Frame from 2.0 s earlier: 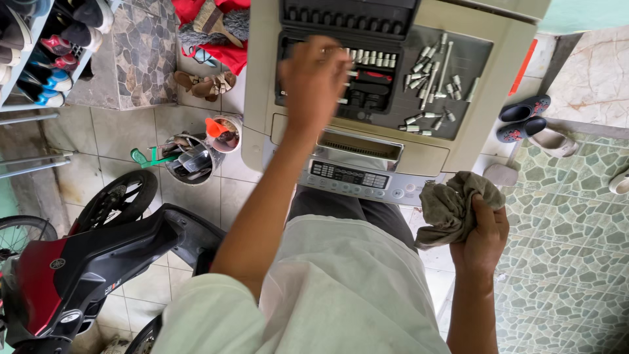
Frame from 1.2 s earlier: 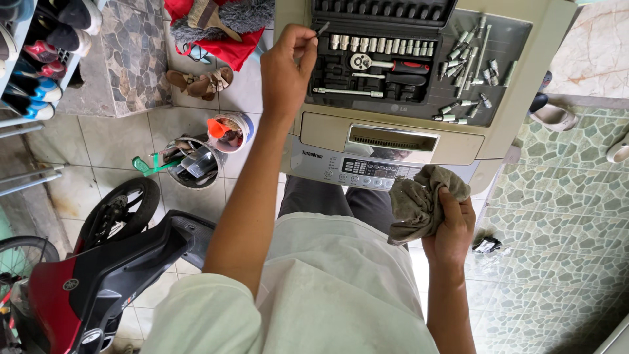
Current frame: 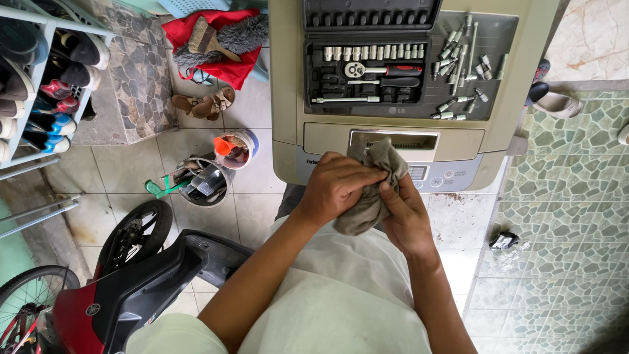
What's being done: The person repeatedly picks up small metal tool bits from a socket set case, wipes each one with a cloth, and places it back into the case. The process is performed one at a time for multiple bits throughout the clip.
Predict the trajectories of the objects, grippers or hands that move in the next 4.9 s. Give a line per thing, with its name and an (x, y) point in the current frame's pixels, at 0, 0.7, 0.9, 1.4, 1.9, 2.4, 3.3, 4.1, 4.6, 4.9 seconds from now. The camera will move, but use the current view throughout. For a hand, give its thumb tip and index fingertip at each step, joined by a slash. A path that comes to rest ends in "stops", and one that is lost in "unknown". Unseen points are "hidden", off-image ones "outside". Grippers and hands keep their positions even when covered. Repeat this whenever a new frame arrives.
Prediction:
gray-brown cloth: (374, 185) (395, 210) (418, 209) (385, 219) (389, 225) (386, 220) (381, 209) (390, 189) (385, 191) (381, 193)
small L-shaped hex key: hidden hidden (384, 190) hidden hidden hidden (313, 64) (307, 57) (313, 53) (315, 49)
left hand: (367, 179)/(385, 172) (374, 204)/(371, 198) (370, 204)/(369, 198) (371, 221)/(369, 216) (379, 227)/(379, 221) (378, 214)/(377, 208) (311, 81)/(307, 87) (304, 76)/(307, 57) (309, 71)/(313, 56) (312, 70)/(313, 55)
right hand: (391, 183)/(381, 160) (421, 184)/(408, 171) (453, 201)/(422, 176) (411, 193)/(398, 186) (391, 210)/(392, 205) (417, 215)/(393, 196) (394, 190)/(389, 190) (398, 176)/(395, 174) (393, 177)/(391, 175) (389, 179)/(386, 178)

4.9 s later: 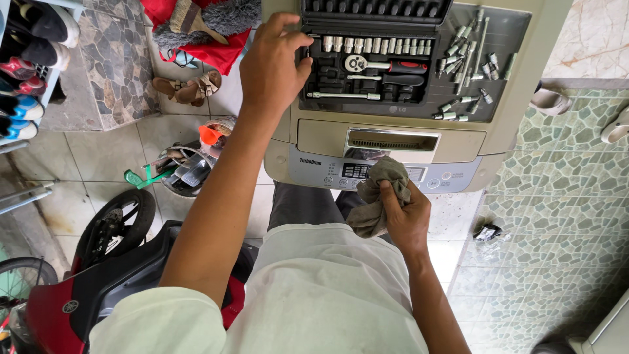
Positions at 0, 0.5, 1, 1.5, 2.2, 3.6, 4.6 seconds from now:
gray-brown cloth: (377, 197) (386, 201) (405, 208) (440, 212) (506, 201) (523, 222) (456, 216)
small L-shaped hex key: (311, 37) (312, 48) (313, 59) stops
left hand: (307, 62)/(308, 45) (307, 70)/(313, 42) (325, 102)/(326, 73) (448, 203)/(450, 184) (508, 90)/(525, 74) (529, 244)/(531, 231) (453, 228)/(456, 220)
right hand: (386, 182)/(383, 180) (397, 186)/(393, 181) (421, 212)/(426, 185) (464, 199)/(453, 179) (534, 185)/(515, 180) (527, 218)/(510, 206) (469, 209)/(456, 194)

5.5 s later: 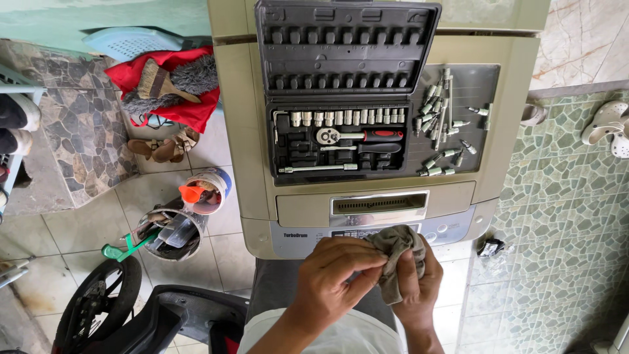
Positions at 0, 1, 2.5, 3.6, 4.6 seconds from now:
gray-brown cloth: (397, 256) (393, 312) (403, 316) (407, 242) (398, 226)
chrome socket bit: hidden (372, 275) hidden (387, 215) (252, 19)
left hand: (382, 263)/(381, 257) (362, 278)/(368, 266) (382, 307)/(393, 305) (384, 216)/(383, 207) (245, 9)/outside
right hand: (406, 248)/(393, 242) (423, 299)/(398, 280) (394, 315)/(398, 292) (424, 232)/(416, 220) (409, 217)/(406, 207)

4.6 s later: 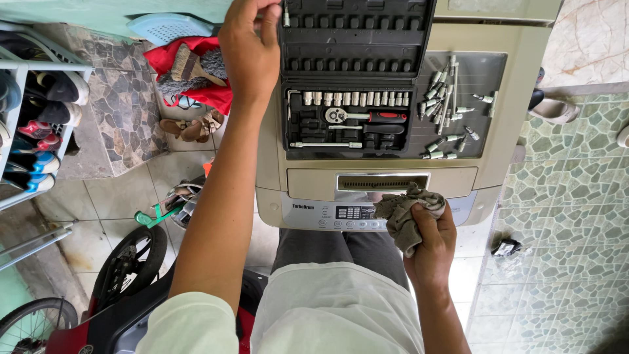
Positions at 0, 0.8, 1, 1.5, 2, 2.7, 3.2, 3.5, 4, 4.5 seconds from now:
gray-brown cloth: (408, 215) (403, 218) (413, 221) (458, 237) (499, 233) (538, 227) (470, 258) (375, 260) (320, 242) (358, 227)
chrome socket bit: (286, 17) (286, 22) (281, 36) stops
chrome socket bit: hidden hidden hidden hidden hidden (479, 194) (443, 256) hidden hidden hidden
left hand: (281, 8)/outside (282, 18)/(278, 9) (293, 50)/(292, 40) (432, 118)/(439, 105) (443, 95)/(448, 86) (481, 200)/(480, 187) (443, 270)/(438, 258) (370, 277)/(373, 269) (304, 269)/(307, 259) (353, 244)/(353, 233)
right hand: (419, 207)/(417, 198) (416, 211)/(413, 200) (437, 223)/(429, 199) (487, 244)/(462, 215) (527, 241)/(502, 215) (595, 249)/(536, 197) (527, 287)/(471, 212) (380, 294)/(379, 234) (336, 249)/(329, 248) (379, 237)/(366, 221)

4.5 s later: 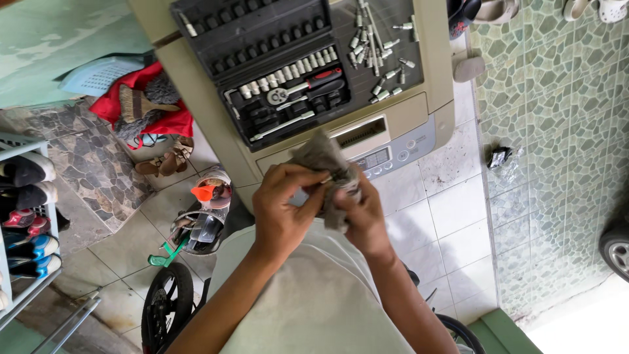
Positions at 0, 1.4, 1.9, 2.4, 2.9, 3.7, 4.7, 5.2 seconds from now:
gray-brown cloth: (330, 172) (370, 165) (307, 145) (283, 151) (265, 156) (274, 115) (315, 133) (313, 135)
chrome socket bit: hidden hidden hidden (267, 156) (259, 127) (247, 83) (212, 20) (215, 19)
left hand: (327, 187)/(322, 175) (368, 168)/(366, 145) (283, 156)/(284, 148) (240, 159)/(237, 151) (243, 154)/(239, 152) (219, 73)/(220, 71) (199, 2)/(186, 3) (209, 18)/(192, 13)
right hand: (351, 173)/(335, 164) (373, 159)/(364, 155) (300, 161)/(300, 138) (297, 160)/(279, 139) (269, 148)/(274, 153) (278, 109)/(283, 114) (326, 123)/(325, 126) (325, 127)/(324, 128)

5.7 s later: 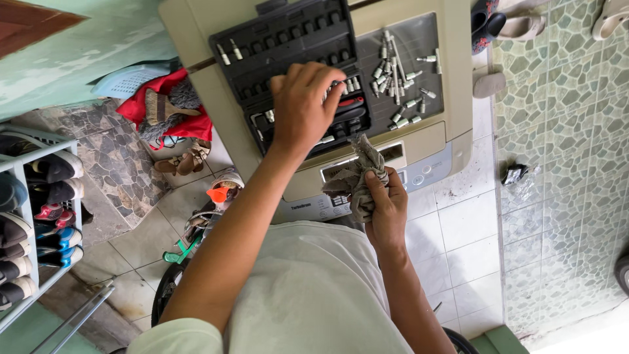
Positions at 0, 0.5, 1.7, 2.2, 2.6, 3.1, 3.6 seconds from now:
gray-brown cloth: (361, 179) (422, 177) (333, 228) (307, 236) (317, 257) (300, 246) (291, 227)
chrome socket bit: hidden hidden hidden hidden (286, 252) (286, 241) (285, 231)
left hand: (343, 84)/(338, 79) (392, 71)/(384, 64) (314, 239)/(314, 234) (288, 244)/(281, 245) (278, 243)/(272, 252) (277, 251)/(260, 228) (279, 234)/(274, 223)
right hand: (372, 173)/(367, 169) (433, 171)/(427, 169) (342, 220)/(340, 212) (314, 236)/(316, 228) (325, 228)/(301, 219) (294, 244)/(300, 221) (312, 228)/(301, 201)

